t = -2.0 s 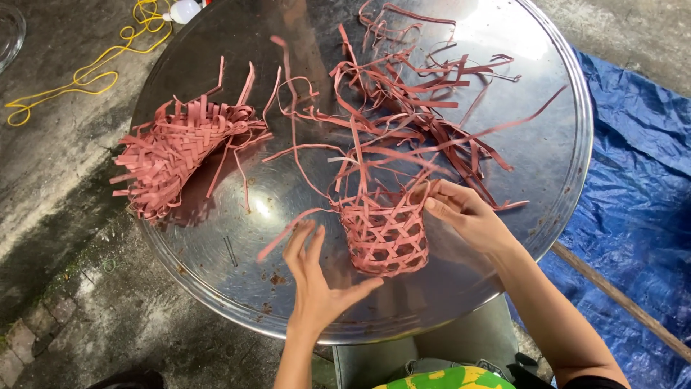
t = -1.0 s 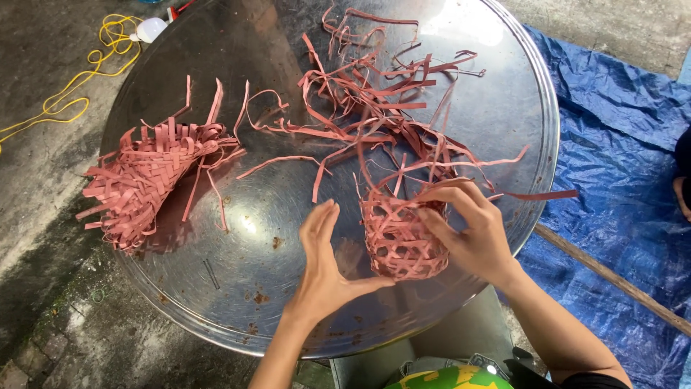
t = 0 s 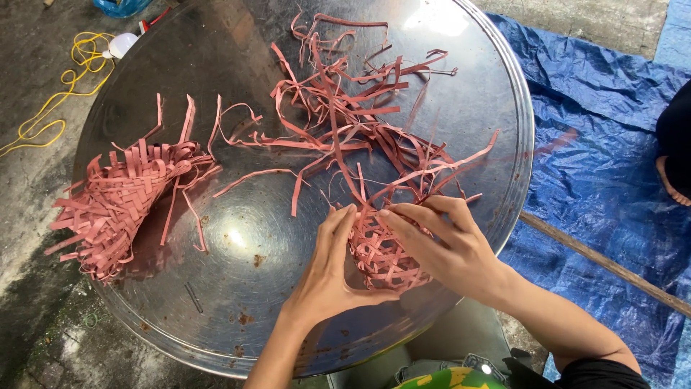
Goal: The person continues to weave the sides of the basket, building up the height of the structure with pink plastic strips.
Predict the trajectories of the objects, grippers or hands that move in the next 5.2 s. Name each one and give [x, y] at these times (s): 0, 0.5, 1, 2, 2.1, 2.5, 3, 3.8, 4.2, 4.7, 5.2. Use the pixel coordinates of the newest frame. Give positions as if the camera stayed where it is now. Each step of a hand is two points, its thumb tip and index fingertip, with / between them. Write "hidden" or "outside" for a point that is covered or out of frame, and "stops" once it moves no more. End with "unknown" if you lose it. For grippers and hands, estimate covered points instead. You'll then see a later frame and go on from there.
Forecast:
pink open-weave basket: [389, 247] [389, 250] [391, 250] [396, 248] [400, 247] [408, 243] [410, 244] [412, 244] [411, 247] stops
left hand: [393, 296]/[354, 210] [399, 300]/[347, 215] [401, 301]/[350, 215] [410, 292]/[362, 229] [412, 290]/[365, 227] [417, 284]/[373, 223] [419, 283]/[376, 225] [421, 284]/[379, 224] [409, 288]/[369, 214] [409, 287]/[386, 218] [408, 288]/[382, 215]
right hand: [395, 230]/[385, 216] [392, 237]/[385, 226] [392, 237]/[386, 226] [381, 228]/[386, 217] [381, 222]/[388, 225] [380, 206]/[386, 213] [388, 210]/[391, 217] [387, 211]/[403, 222] [402, 209]/[399, 218] [397, 209]/[389, 218] [399, 204]/[405, 222]

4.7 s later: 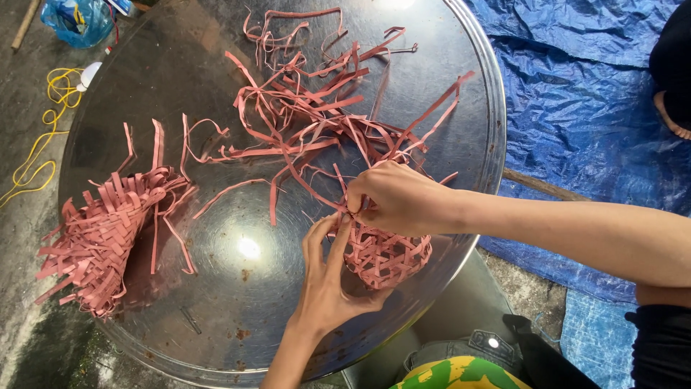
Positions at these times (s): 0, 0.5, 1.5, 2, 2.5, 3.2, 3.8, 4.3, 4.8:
pink open-weave basket: [385, 247] [386, 249] [380, 254] [381, 253] [377, 255] [376, 262] stops
left hand: [390, 285]/[351, 222] [389, 286]/[346, 220] [386, 293]/[351, 228] [385, 292]/[346, 226] [375, 297]/[337, 235] [369, 318]/[353, 232] [370, 321]/[353, 234] [368, 326]/[352, 231] [370, 328]/[351, 233]
right hand: [364, 210]/[359, 219] [365, 204]/[375, 221] [365, 237]/[351, 221] [379, 238]/[343, 207] [388, 231]/[374, 211] [378, 219]/[373, 216] [363, 220]/[377, 227] [364, 226]/[381, 229] [373, 228]/[384, 237]

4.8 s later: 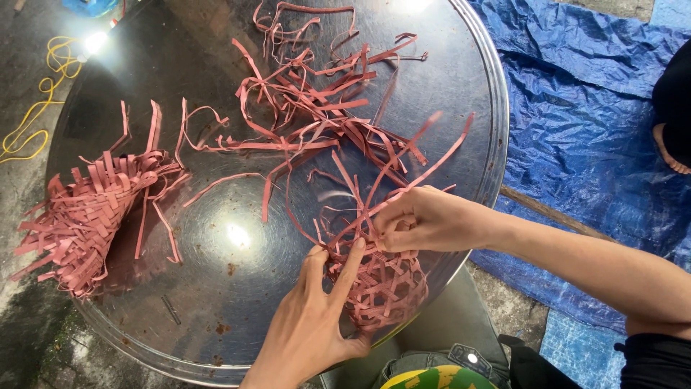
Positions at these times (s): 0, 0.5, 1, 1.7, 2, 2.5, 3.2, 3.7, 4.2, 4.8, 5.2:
left hand: [367, 342]/[357, 244] [358, 341]/[355, 246] [364, 340]/[360, 249] [362, 338]/[361, 254] [362, 338]/[358, 253] [369, 336]/[364, 248] [373, 332]/[366, 248] [378, 338]/[368, 254] [377, 329]/[365, 252] [376, 328]/[368, 253] [364, 304]/[347, 243]
right hand: [382, 243]/[393, 253] [392, 248]/[384, 240] [389, 244]/[388, 249] [397, 230]/[394, 233] [387, 267]/[394, 265] [388, 267]/[374, 274] [399, 264]/[372, 271] [417, 266]/[387, 274] [382, 270]/[385, 273] [397, 260]/[375, 272] [387, 279]/[373, 279]

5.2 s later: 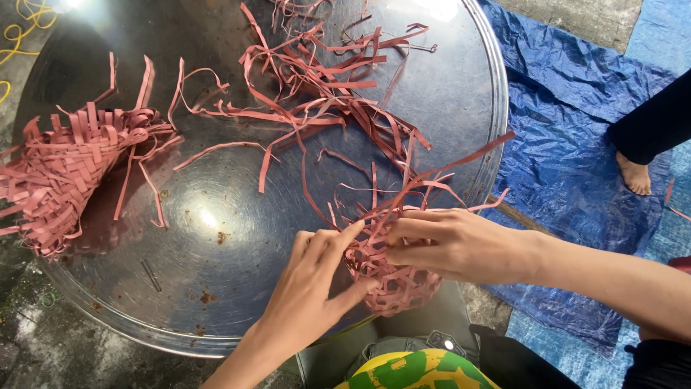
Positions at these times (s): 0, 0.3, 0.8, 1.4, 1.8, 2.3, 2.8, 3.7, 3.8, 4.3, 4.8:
pink open-weave basket: [393, 269] [386, 275] [376, 286] [380, 295] [382, 295] [384, 282] [368, 275] [370, 271] [370, 270] [376, 269] [342, 272]
left hand: [373, 284]/[361, 223] [365, 272]/[366, 225] [380, 284]/[374, 253] [382, 293]/[367, 276] [385, 290]/[368, 278] [373, 279]/[355, 267] [364, 271]/[348, 259] [363, 270]/[358, 257] [357, 265]/[359, 256] [351, 273]/[355, 255] [289, 274]/[286, 256]
right hand: [405, 259]/[389, 258] [398, 258]/[392, 266] [389, 279]/[393, 279] [407, 290]/[407, 285] [395, 275]/[402, 288] [405, 267]/[395, 266] [379, 281]/[392, 279] [379, 274]/[394, 281] [379, 279]/[385, 262] [373, 282]/[380, 283] [412, 235]/[419, 204]

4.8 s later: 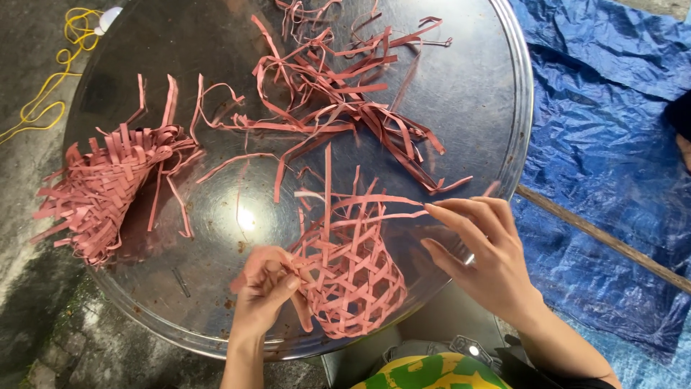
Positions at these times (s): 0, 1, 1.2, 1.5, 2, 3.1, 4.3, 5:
pink open-weave basket: [351, 280] [317, 304] [310, 305] [319, 299] [315, 274] [287, 224] [308, 256] [309, 251]
left hand: [297, 283]/[294, 265] [246, 296]/[239, 288] [242, 292]/[238, 283] [252, 287]/[246, 278] [256, 279]/[254, 269] [306, 267]/[324, 254] [278, 283]/[246, 247] [287, 269]/[281, 266]
right hand: [424, 241]/[430, 209] [405, 279]/[399, 293] [385, 249]/[382, 235] [350, 236]/[339, 230] [336, 225]/[330, 213] [343, 272]/[336, 223] [327, 219]/[316, 207] [348, 236]/[336, 214]

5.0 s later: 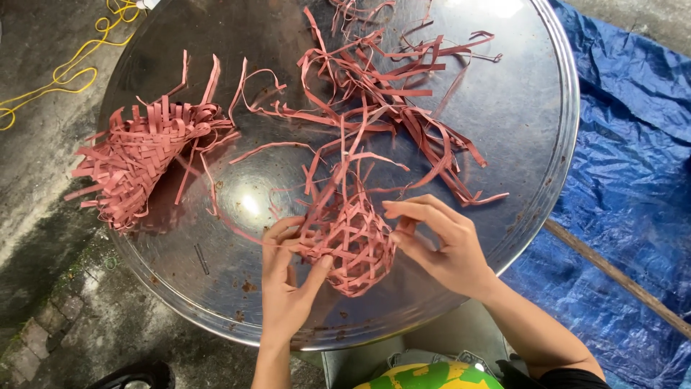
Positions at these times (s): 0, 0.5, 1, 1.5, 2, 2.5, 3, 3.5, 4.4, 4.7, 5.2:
pink open-weave basket: [350, 244] [336, 214] [378, 221] [365, 237] [355, 238] [354, 244] [349, 246] [361, 254] [372, 263] [375, 264] [385, 262]
left hand: [327, 258]/[320, 255] [368, 261]/[373, 245] [366, 297]/[343, 293] [359, 272]/[301, 211] [363, 262]/[308, 238] [375, 264]/[329, 227] [364, 263]/[333, 229] [378, 271]/[343, 231] [369, 263]/[355, 235] [371, 261]/[363, 234] [373, 261]/[376, 227]
right hand: [394, 234]/[387, 210] [363, 288]/[372, 201] [388, 269]/[395, 193] [406, 279]/[390, 195] [378, 252]/[376, 221] [384, 250]/[365, 220] [381, 252]/[367, 226] [379, 236]/[369, 224] [388, 242]/[369, 238] [395, 240]/[374, 237] [401, 238]/[381, 237]

